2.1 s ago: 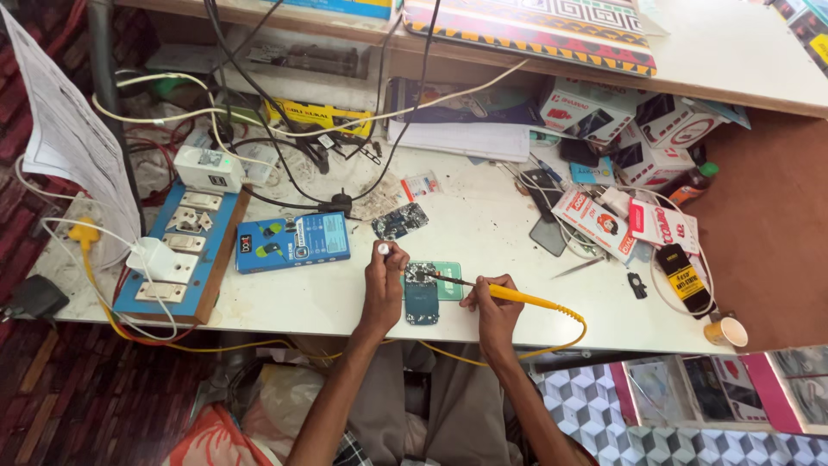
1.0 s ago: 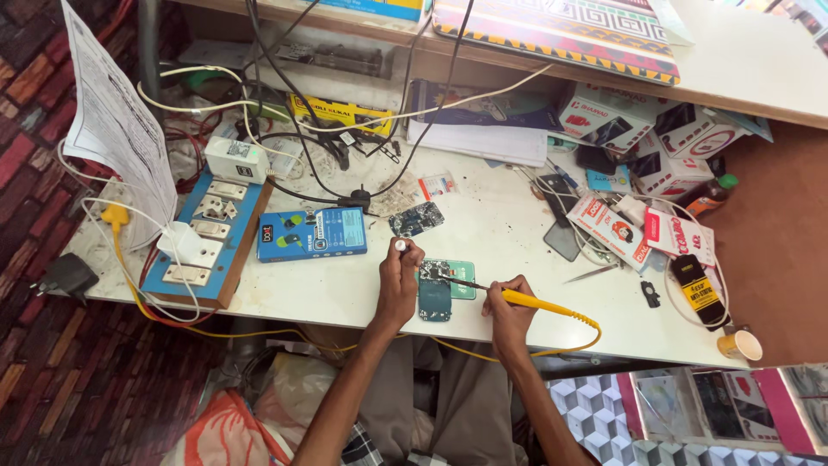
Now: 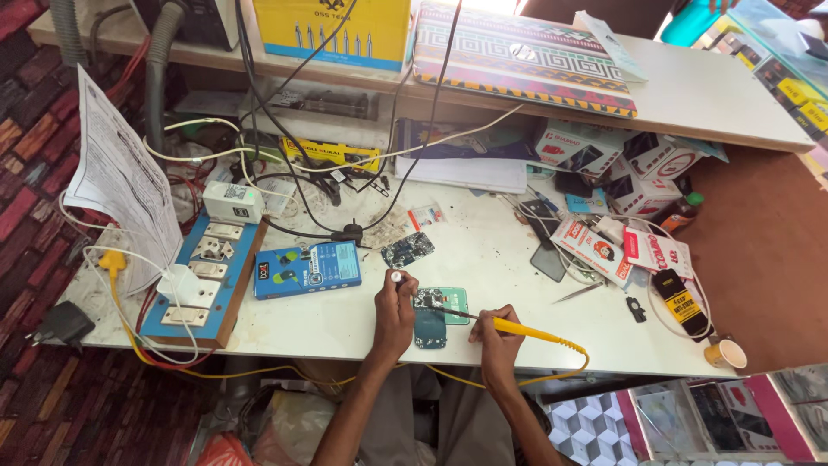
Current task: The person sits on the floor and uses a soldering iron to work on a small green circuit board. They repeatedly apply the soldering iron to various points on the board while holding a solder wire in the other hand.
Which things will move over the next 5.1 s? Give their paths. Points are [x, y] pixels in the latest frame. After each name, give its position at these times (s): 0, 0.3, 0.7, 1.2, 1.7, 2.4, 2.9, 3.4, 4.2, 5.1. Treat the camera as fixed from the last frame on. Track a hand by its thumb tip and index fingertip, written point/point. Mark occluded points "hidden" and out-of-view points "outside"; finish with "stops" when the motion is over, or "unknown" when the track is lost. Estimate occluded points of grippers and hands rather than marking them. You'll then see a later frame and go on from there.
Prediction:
right hand: [484, 311]/[488, 319] [484, 309]/[488, 319] [478, 311]/[484, 320] [471, 317]/[481, 322] [470, 319]/[480, 323] stops

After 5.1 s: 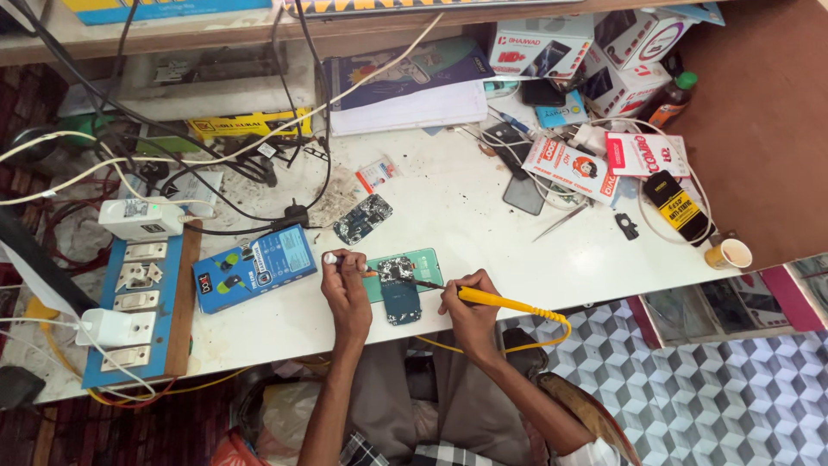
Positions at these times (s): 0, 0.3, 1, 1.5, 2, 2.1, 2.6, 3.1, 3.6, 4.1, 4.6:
left hand: [349, 256]/[356, 262] [351, 255]/[358, 260] [348, 252]/[355, 258] [349, 255]/[356, 261] [350, 257]/[357, 262] [351, 256]/[358, 262] [348, 254]/[355, 258] [330, 257]/[341, 261] [336, 254]/[343, 261] [338, 256]/[346, 261] [349, 254]/[355, 260]
right hand: [448, 285]/[459, 288] [447, 285]/[458, 288] [447, 282]/[461, 285] [449, 283]/[461, 286] [448, 284]/[462, 288] [449, 283]/[463, 287] [445, 277]/[459, 281] [430, 280]/[444, 285] [434, 282]/[449, 285] [434, 287]/[449, 291] [442, 287]/[458, 293]

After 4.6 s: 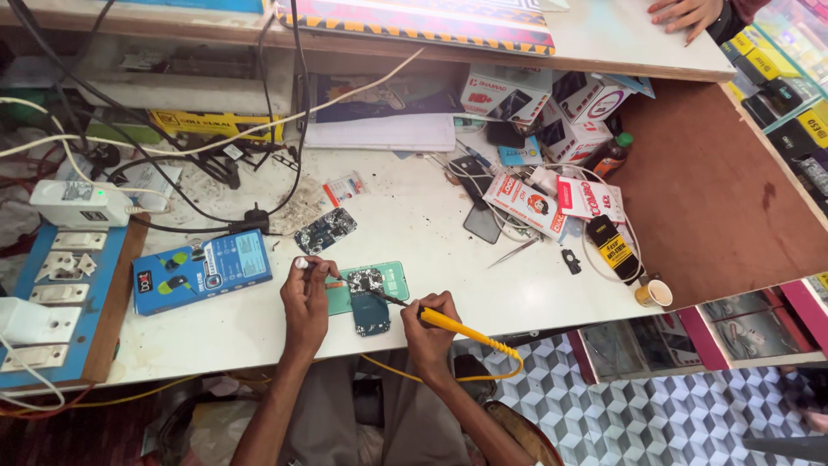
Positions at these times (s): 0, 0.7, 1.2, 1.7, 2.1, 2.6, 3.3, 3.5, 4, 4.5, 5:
yellow soldering iron: [435, 318] [437, 313] [439, 313] [453, 299] stops
right hand: [410, 302]/[426, 309] [413, 298]/[426, 305] [416, 299]/[428, 306] [429, 285]/[439, 293] [425, 286]/[434, 294] [424, 286]/[432, 294] [423, 286]/[431, 294] [424, 286]/[432, 294] [423, 286]/[433, 294] [420, 287]/[431, 294] [427, 286]/[435, 295]

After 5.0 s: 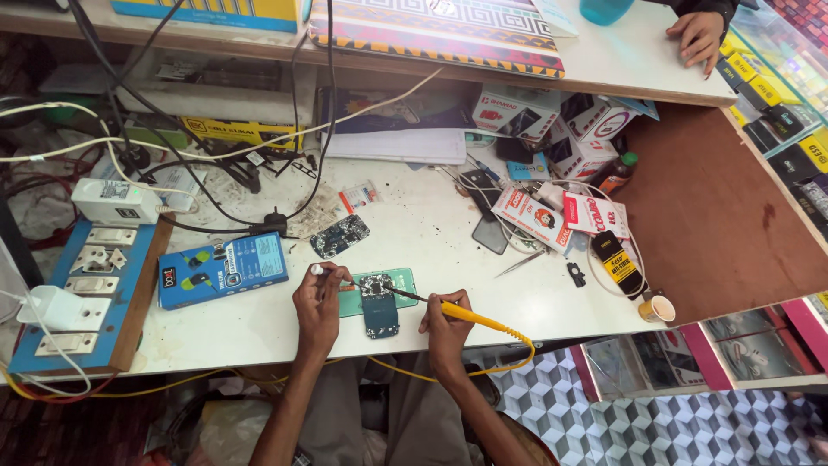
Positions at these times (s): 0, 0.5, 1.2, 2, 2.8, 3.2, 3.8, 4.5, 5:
small screwdriver with silver cap: [321, 272] [323, 272] [323, 272] [324, 271] [323, 270] [308, 276] [161, 338] outside [9, 421]
left hand: [340, 269]/[342, 274] [342, 269]/[345, 274] [344, 269]/[346, 274] [342, 270]/[346, 273] [342, 269]/[345, 272] [323, 275]/[328, 274] unknown

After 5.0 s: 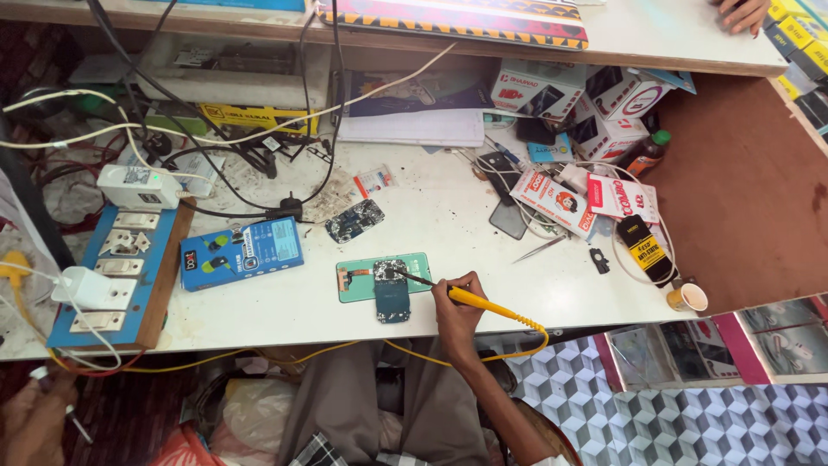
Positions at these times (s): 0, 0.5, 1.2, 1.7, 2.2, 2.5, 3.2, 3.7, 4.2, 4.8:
small screwdriver with silver cap: [52, 392] [40, 423] hidden hidden [212, 377] [293, 277] [346, 233] [351, 233] [358, 239] [362, 245]
left hand: [73, 363]/[72, 368] [77, 363]/[88, 367] [86, 366]/[93, 366] [102, 371]/[110, 369] [226, 381]/[240, 369] [309, 275]/[317, 268] [358, 233]/[362, 224] [363, 233]/[366, 225] [371, 240]/[371, 230] [374, 242]/[379, 229]

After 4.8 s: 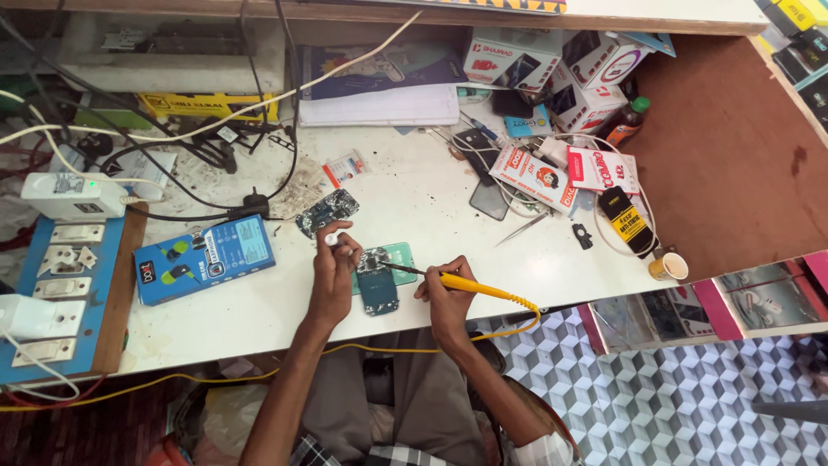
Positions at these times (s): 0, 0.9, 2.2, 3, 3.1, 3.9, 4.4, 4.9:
small screwdriver with silver cap: [334, 243] [322, 238] [322, 238] [323, 238] [323, 239] [326, 238] [316, 242] [302, 260]
left hand: [346, 240]/[351, 225] [328, 236]/[338, 223] [335, 238]/[340, 224] [332, 237]/[339, 224] [334, 237]/[341, 224] [339, 239]/[342, 226] [324, 239]/[330, 229] [309, 255]/[317, 250]
right hand: [430, 266]/[442, 272] [429, 270]/[446, 275] [432, 265]/[443, 273] [430, 268]/[447, 275] [431, 268]/[446, 274] [435, 260]/[449, 257] [437, 258]/[442, 249] [438, 256]/[443, 243]

